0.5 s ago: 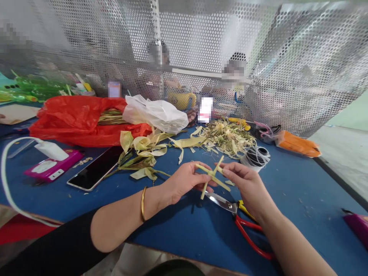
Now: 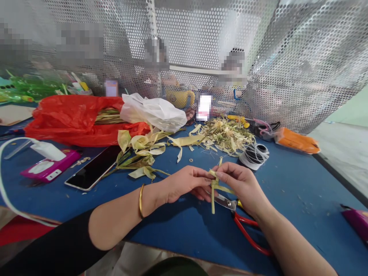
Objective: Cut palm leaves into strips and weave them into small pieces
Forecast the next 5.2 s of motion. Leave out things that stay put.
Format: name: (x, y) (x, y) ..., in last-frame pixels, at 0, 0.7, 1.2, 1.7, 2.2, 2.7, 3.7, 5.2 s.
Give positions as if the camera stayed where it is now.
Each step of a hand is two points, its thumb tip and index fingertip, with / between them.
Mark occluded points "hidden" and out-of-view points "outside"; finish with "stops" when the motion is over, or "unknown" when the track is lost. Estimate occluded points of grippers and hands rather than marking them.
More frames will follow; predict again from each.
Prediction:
woven palm leaf piece: (214, 182) (211, 176) (211, 177) (210, 173) (213, 175) (215, 175) (214, 177) (208, 184)
left hand: (217, 182)/(219, 182) (212, 171)/(215, 173) (214, 174)/(213, 174) (213, 173)/(213, 174) (212, 180)/(215, 181) (222, 180)/(217, 178) (219, 179)/(214, 178) (216, 188)/(212, 187)
right hand: (216, 172)/(218, 177) (216, 176)/(218, 181) (217, 176)/(216, 176) (216, 180)/(209, 182) (215, 176)/(216, 181) (222, 173)/(222, 176) (217, 174)/(221, 176) (215, 178)/(216, 187)

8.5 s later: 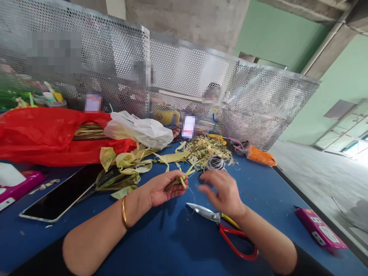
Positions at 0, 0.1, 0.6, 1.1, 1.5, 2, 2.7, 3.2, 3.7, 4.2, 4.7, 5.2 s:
woven palm leaf piece: (182, 179) (181, 178) (180, 176) (180, 175) (180, 175) (181, 176) (189, 173) (188, 175) (186, 174) (194, 196) (192, 179) (191, 187)
red and yellow handled scissors: (223, 222) (223, 222) (223, 222) (221, 221) (228, 210) (221, 199) (233, 199) (238, 193) stops
spool of grey thread: (215, 165) (212, 168) (232, 170) stops
left hand: (185, 176)/(186, 179) (185, 175)/(185, 178) (183, 172)/(183, 176) (182, 171)/(183, 175) (183, 172)/(182, 174) (185, 173)/(184, 177) (192, 170)/(193, 176) (191, 172)/(192, 178) (190, 171)/(190, 175) (202, 193)/(196, 200) (197, 177)/(195, 180) (192, 188)/(191, 194)
right hand: (199, 184)/(199, 178) (206, 161)/(215, 159) (228, 166)/(229, 158) (243, 236)/(223, 209) (222, 220)/(217, 210) (213, 191)/(215, 201) (229, 198)/(225, 197) (195, 172)/(195, 182) (208, 169)/(208, 177) (205, 176)/(205, 182) (196, 186)/(199, 193) (197, 194)/(199, 201)

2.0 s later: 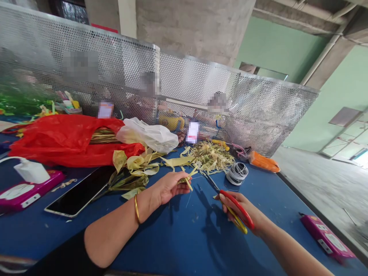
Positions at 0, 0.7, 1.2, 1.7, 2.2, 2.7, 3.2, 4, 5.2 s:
woven palm leaf piece: (187, 179) (195, 176) (194, 178) (192, 177) (199, 197) (198, 181) (197, 189) (199, 182) (200, 183)
red and yellow handled scissors: (225, 199) (238, 201) (245, 198) stops
left hand: (191, 176)/(190, 180) (198, 172)/(199, 178) (197, 175)/(197, 180) (195, 174)/(196, 178) (207, 195)/(202, 202) (203, 179)/(201, 182) (197, 190)/(196, 196) (203, 185)/(199, 181) (203, 190)/(197, 180)
right hand: (218, 193)/(219, 204) (233, 201)/(229, 200) (200, 175)/(201, 185) (213, 173)/(213, 180) (210, 179)/(210, 185) (201, 189)/(204, 195) (203, 195)/(205, 202) (198, 188)/(201, 196) (202, 183)/(206, 190)

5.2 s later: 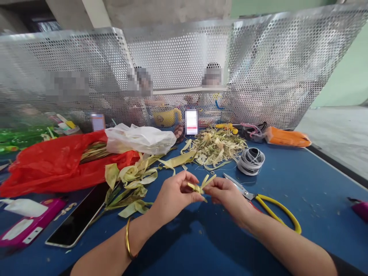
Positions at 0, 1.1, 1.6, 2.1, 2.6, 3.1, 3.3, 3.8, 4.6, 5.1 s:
woven palm leaf piece: (200, 189) (209, 214) (196, 185) (197, 196) (199, 186) (196, 190) (198, 186) (197, 183) (198, 191) (193, 188)
left hand: (204, 198)/(196, 185) (212, 228)/(206, 215) (198, 191)/(193, 186) (198, 202)/(197, 199) (202, 193)/(200, 184) (206, 193)/(205, 194) (205, 191)/(201, 186) (201, 188)/(196, 184) (204, 191)/(202, 188) (196, 185)/(196, 183)
right hand: (202, 189)/(209, 195) (207, 203)/(213, 206) (205, 195)/(205, 205) (207, 194)/(207, 203) (204, 190)/(208, 198) (205, 188)/(203, 196) (205, 184)/(206, 194) (205, 189)/(202, 197) (204, 194)/(209, 200) (212, 177)/(213, 181)

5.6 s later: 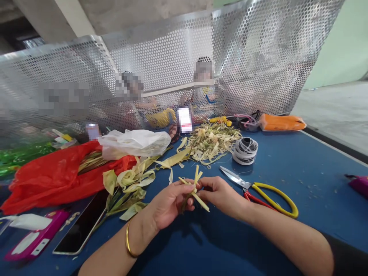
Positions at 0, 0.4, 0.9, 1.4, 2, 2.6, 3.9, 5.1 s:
left hand: (196, 188)/(194, 185) (192, 182)/(192, 182) (194, 185)/(196, 186) (191, 182)/(193, 183) (191, 183)/(193, 183) (193, 187)/(196, 186) (192, 185)/(194, 184) (200, 188)/(198, 191)
right hand: (192, 196)/(193, 200) (198, 177)/(206, 185) (188, 195)/(195, 200) (190, 197)/(192, 194) (196, 183)/(199, 188) (192, 193)/(198, 199) (193, 192)/(192, 191) (195, 181)/(201, 185)

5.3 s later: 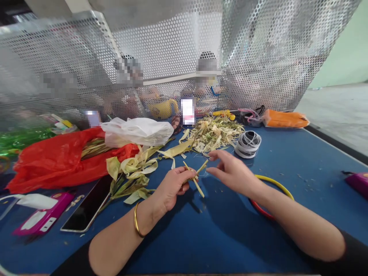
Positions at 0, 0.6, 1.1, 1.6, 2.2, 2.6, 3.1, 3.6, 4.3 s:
woven palm leaf piece: (195, 176) (187, 166) (182, 146) (186, 150) (189, 155) (190, 156) (191, 157) (187, 147) (188, 148)
red and yellow handled scissors: (263, 190) (252, 185) (216, 160) (210, 165) (209, 170) (209, 169) (209, 170) (221, 160) (222, 168)
left hand: (199, 172)/(195, 176) (191, 161)/(189, 165) (186, 140)/(182, 145) unknown
right hand: (209, 169)/(208, 159) (260, 196)/(245, 177) (213, 169)/(213, 162) (208, 175)/(208, 166) (205, 177)/(209, 178) (205, 177)/(206, 171) (203, 176)/(207, 178) (229, 155)/(214, 162) (223, 160)/(211, 174)

